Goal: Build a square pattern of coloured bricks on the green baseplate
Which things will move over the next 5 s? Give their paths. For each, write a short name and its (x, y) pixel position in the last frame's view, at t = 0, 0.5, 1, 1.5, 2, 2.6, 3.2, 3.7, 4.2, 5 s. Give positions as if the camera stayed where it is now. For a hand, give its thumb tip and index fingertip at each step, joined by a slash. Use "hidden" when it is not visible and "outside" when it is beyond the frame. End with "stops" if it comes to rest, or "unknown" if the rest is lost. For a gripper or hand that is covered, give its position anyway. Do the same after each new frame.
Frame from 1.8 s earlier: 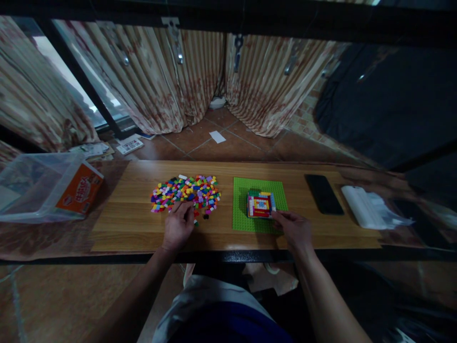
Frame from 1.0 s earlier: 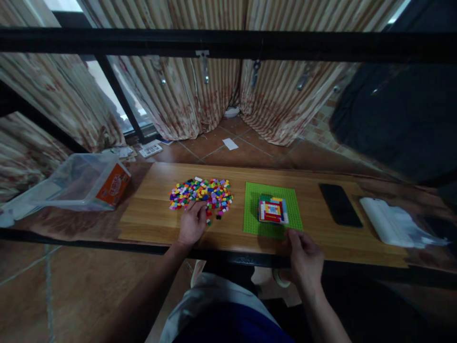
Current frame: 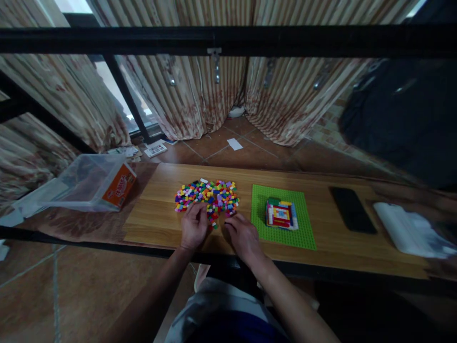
dark maroon brick: (226, 220) (295, 227) (291, 225) (290, 223) (290, 224) hidden hidden hidden hidden hidden
light purple brick: hidden hidden hidden hidden hidden hidden hidden hidden (257, 199) (272, 206)
left hand: (205, 208)/(208, 207) (206, 208)/(209, 206) (206, 208)/(210, 206) (207, 208)/(210, 206) (207, 209)/(210, 207) (203, 209)/(206, 205) (206, 208)/(208, 201) (217, 197)/(217, 198) (255, 203)/(261, 201) (268, 205)/(274, 207)
right hand: (229, 224)/(222, 226) (299, 229)/(294, 226) (295, 226)/(289, 225) (293, 226)/(288, 224) (294, 228)/(287, 224) (305, 249)/(303, 239) (309, 233)/(305, 227) stops

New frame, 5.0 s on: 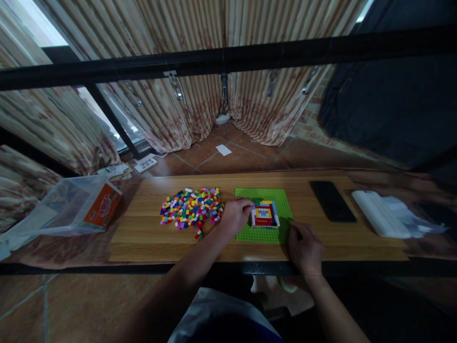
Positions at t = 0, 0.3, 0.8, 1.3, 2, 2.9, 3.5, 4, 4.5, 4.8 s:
left hand: (250, 208)/(256, 209) (250, 207)/(255, 207) (247, 207)/(251, 204) (242, 212)/(248, 207) (244, 215)/(251, 209) (245, 216)/(252, 207) (245, 216)/(253, 208) (245, 216)/(253, 207) (246, 219)/(254, 208) (245, 220)/(254, 210)
right hand: (293, 228)/(289, 225) (294, 229)/(289, 225) (294, 228)/(289, 225) (294, 221)/(290, 216) (260, 210)/(258, 210) (256, 208)/(256, 207) (256, 209)/(253, 209) (266, 213)/(253, 207) (269, 219)/(253, 210) (269, 218)/(253, 210)

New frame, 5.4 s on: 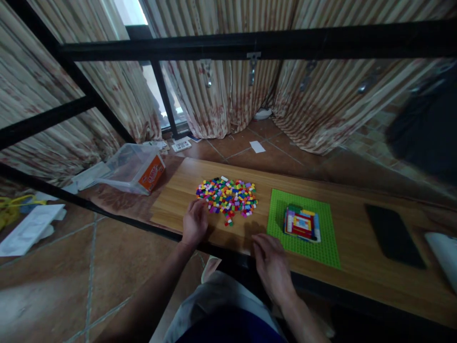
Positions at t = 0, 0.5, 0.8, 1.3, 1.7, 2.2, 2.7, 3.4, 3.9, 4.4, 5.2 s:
purple brick: hidden hidden hidden (232, 198) (244, 210) (263, 230) (330, 250) (314, 230) (318, 225) stops
left hand: (205, 207)/(208, 201) (197, 198)/(199, 189) (199, 199)/(202, 191) (206, 202)/(208, 194) (205, 203)/(209, 194) (207, 201)/(209, 194) stops
right hand: (258, 244)/(251, 237) (259, 214)/(256, 205) (254, 206)/(250, 200) (237, 205)/(230, 200) (220, 195)/(218, 194) (261, 232)/(257, 223) (327, 253)/(324, 246) (313, 231)/(310, 226) (320, 229)/(315, 224) (314, 225)/(316, 221) (334, 228)/(331, 225)

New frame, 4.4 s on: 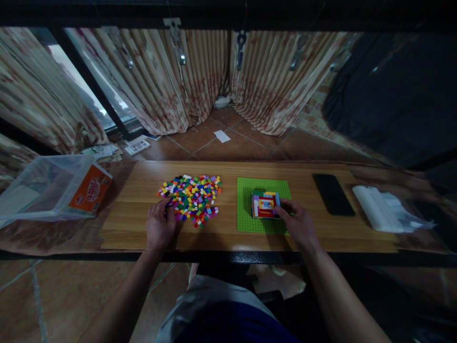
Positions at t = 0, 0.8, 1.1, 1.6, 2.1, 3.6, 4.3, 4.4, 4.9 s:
right hand: (276, 206)/(278, 201) (291, 204)/(289, 202) (298, 208)/(298, 205) (226, 217)/(222, 213) (197, 202)/(194, 201) (276, 195)/(273, 194) (273, 196)/(271, 196) (274, 195)/(272, 196) (275, 193)/(275, 191)

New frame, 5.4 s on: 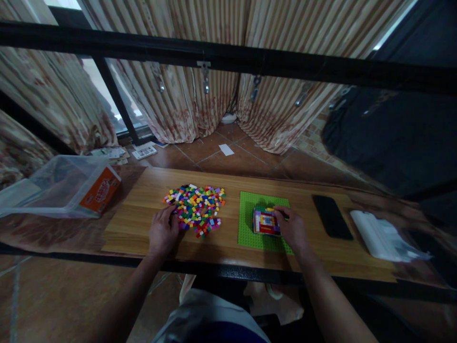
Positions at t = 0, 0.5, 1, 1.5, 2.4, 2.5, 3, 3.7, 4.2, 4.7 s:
light blue brick: hidden hidden (213, 224) (211, 223) (267, 224) (265, 225) stops
right hand: (274, 210)/(273, 209) (305, 223)/(299, 222) (232, 253)/(226, 249) (211, 225)/(208, 222) (270, 226)/(267, 222) (269, 225)/(266, 222) (266, 227)/(262, 224) (269, 227)/(265, 222) (269, 240)/(261, 226) (273, 241)/(260, 228)

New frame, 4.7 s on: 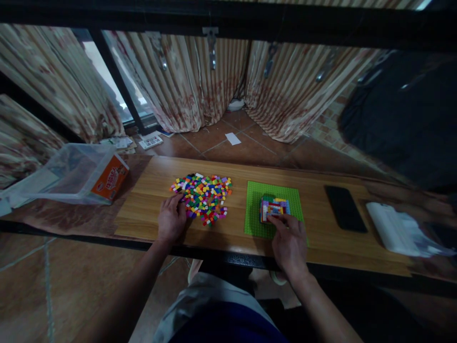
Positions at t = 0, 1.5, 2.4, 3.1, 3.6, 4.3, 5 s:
right hand: (279, 231)/(267, 218) (241, 244)/(234, 238) (221, 209)/(218, 205) (205, 196)/(202, 189) (200, 188)/(202, 187) (198, 187)/(201, 188) (237, 206)/(232, 201)

